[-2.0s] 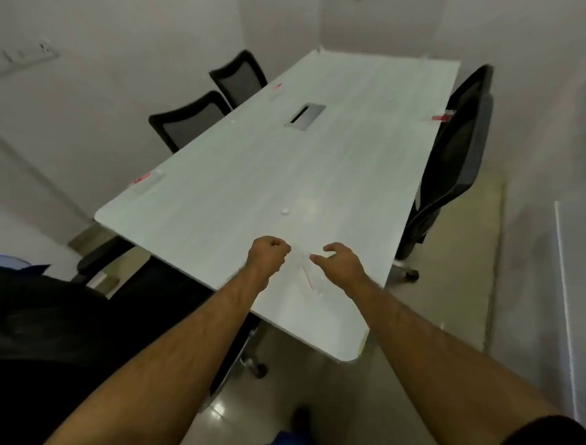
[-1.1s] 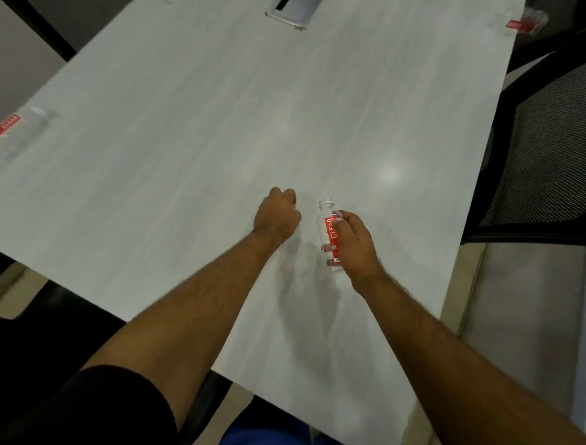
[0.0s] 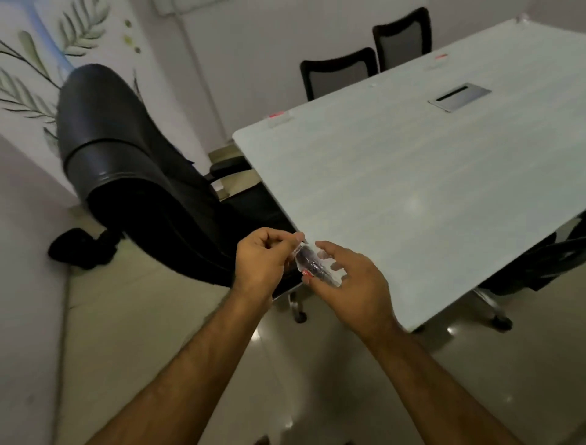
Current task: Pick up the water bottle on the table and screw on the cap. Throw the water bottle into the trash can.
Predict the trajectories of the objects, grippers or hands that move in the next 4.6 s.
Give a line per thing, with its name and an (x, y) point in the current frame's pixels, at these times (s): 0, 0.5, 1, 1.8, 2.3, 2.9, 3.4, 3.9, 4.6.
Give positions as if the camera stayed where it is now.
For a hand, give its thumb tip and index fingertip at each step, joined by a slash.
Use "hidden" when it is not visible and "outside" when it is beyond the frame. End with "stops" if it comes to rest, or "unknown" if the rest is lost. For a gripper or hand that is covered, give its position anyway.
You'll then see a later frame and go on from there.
clear water bottle with red label: (320, 264) (61, 347) outside (69, 149) (137, 110) (218, 102) (257, 111) (189, 120) (36, 160)
white bottle cap: (299, 241) (14, 307) outside (66, 131) (146, 98) (229, 95) (270, 107) (194, 120) (12, 164)
clear water bottle with red label: (278, 117) (278, 117) (278, 117) (278, 117) (278, 117) (278, 117) (280, 116) (209, 108) (42, 161)
left hand: (299, 235)/(295, 239) outside outside (58, 138)/(63, 141) (142, 100)/(142, 102) (234, 99)/(234, 102) (275, 115)/(281, 116) (202, 105)/(203, 109) (39, 154)/(34, 166)
right hand: (300, 273)/(307, 243) outside/(20, 351) outside (63, 144)/(73, 147) (136, 105)/(145, 114) (221, 95)/(228, 107) (260, 103)/(263, 116) (184, 113)/(187, 121) (29, 154)/(30, 163)

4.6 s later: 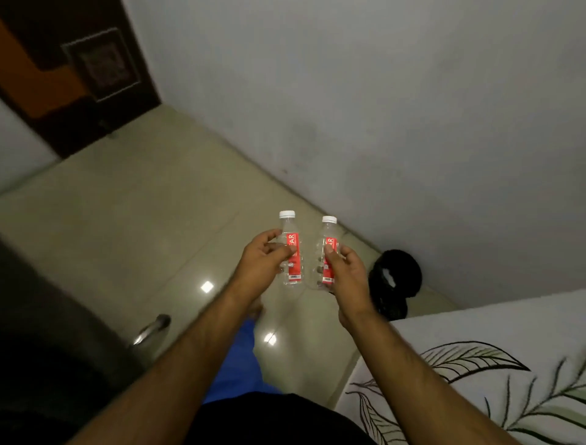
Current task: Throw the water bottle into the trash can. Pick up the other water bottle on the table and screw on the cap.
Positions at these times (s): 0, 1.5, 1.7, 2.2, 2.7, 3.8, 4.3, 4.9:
clear water bottle with red label: (328, 255) (404, 273) (416, 267) hidden hidden hidden hidden hidden
white bottle cap: (330, 219) (414, 278) hidden hidden hidden hidden hidden hidden
clear water bottle with red label: (291, 250) (406, 266) (419, 264) hidden hidden hidden hidden hidden
left hand: (292, 250)/(286, 233) (410, 267)/(404, 266) (415, 264)/(412, 265) (486, 288)/(494, 295) outside unknown
right hand: (326, 248)/(326, 243) (403, 276)/(403, 281) (414, 273)/(415, 277) (470, 304)/(473, 309) outside unknown

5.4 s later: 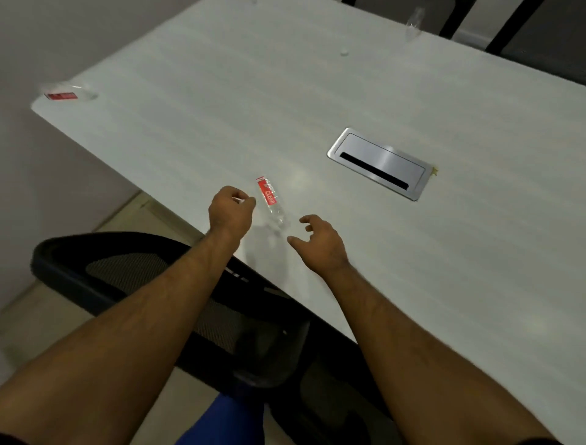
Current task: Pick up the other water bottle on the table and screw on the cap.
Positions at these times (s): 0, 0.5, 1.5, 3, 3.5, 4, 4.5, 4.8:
clear water bottle with red label: (271, 202) (249, 183) (214, 232) outside (48, 87) (77, 98) (71, 112) outside
white bottle cap: hidden hidden (183, 173) outside (20, 48) (80, 73) (78, 79) outside
clear water bottle with red label: (69, 93) (69, 93) (69, 93) (69, 93) (69, 93) (77, 95) (68, 86) (13, 150)
left hand: (252, 200)/(247, 200) (227, 178)/(228, 180) (197, 173)/(195, 168) outside (12, 48)/(27, 47) (54, 93)/(58, 84) (34, 71)/(61, 74) outside/(2, 128)
right hand: (287, 238)/(303, 222) (256, 196)/(269, 191) (181, 180)/(208, 183) outside (40, 62)/(42, 86) (76, 88)/(79, 96) (61, 107)/(69, 112) outside

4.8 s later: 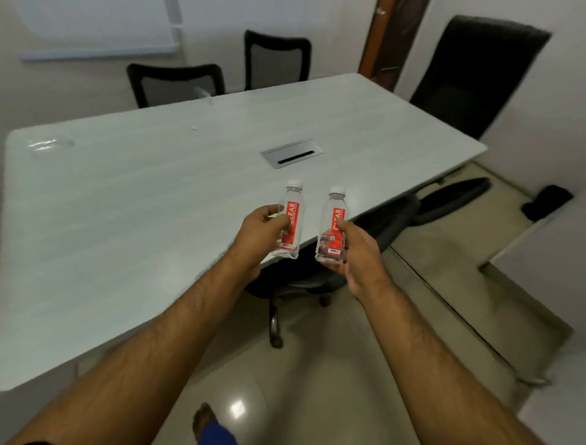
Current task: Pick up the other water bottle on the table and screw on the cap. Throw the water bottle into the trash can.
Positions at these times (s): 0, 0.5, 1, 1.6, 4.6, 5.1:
clear water bottle with red label: (333, 227) (531, 205) outside outside (580, 179) hidden
white bottle cap: (337, 191) (550, 171) outside outside hidden hidden
clear water bottle with red label: (289, 220) (484, 188) (567, 140) (584, 118) (580, 177) hidden
left hand: (288, 218)/(284, 208) (496, 187)/(488, 175) (573, 134)/(570, 132) outside (579, 173)/(584, 171) outside
right hand: (337, 221)/(330, 224) (543, 198)/(530, 201) outside outside (583, 178)/(578, 181) outside

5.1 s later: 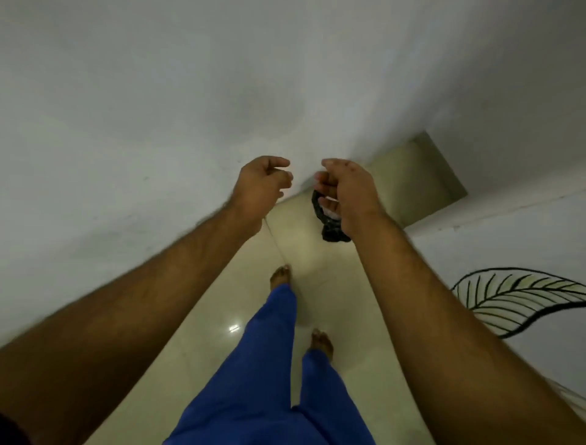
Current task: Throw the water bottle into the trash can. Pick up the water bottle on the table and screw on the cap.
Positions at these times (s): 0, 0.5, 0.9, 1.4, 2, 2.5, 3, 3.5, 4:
left hand: (280, 178)/(281, 167) outside unknown
right hand: (320, 165)/(313, 165) outside unknown

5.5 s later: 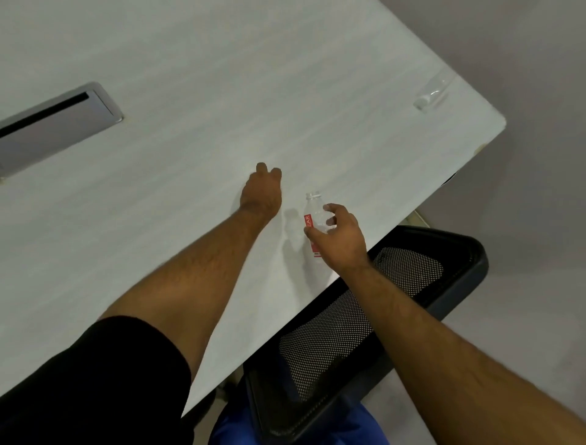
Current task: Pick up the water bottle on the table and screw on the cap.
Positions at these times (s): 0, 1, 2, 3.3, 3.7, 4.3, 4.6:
clear water bottle with red label: (315, 225) (460, 214) (526, 116) (509, 83) (516, 110) outside outside
white bottle cap: hidden (437, 180) (498, 91) (494, 59) (510, 78) outside hidden
clear water bottle with red label: (433, 92) (433, 92) (433, 92) (468, 80) (481, 136) outside hidden
left hand: (272, 186)/(271, 178) (441, 172)/(436, 170) (499, 89)/(496, 86) (478, 77)/(460, 82) (499, 110)/(464, 120) outside unknown
right hand: (308, 224)/(326, 206) (445, 217)/(458, 180) (531, 87)/(500, 114) (509, 69)/(491, 80) (530, 94)/(502, 104) outside unknown

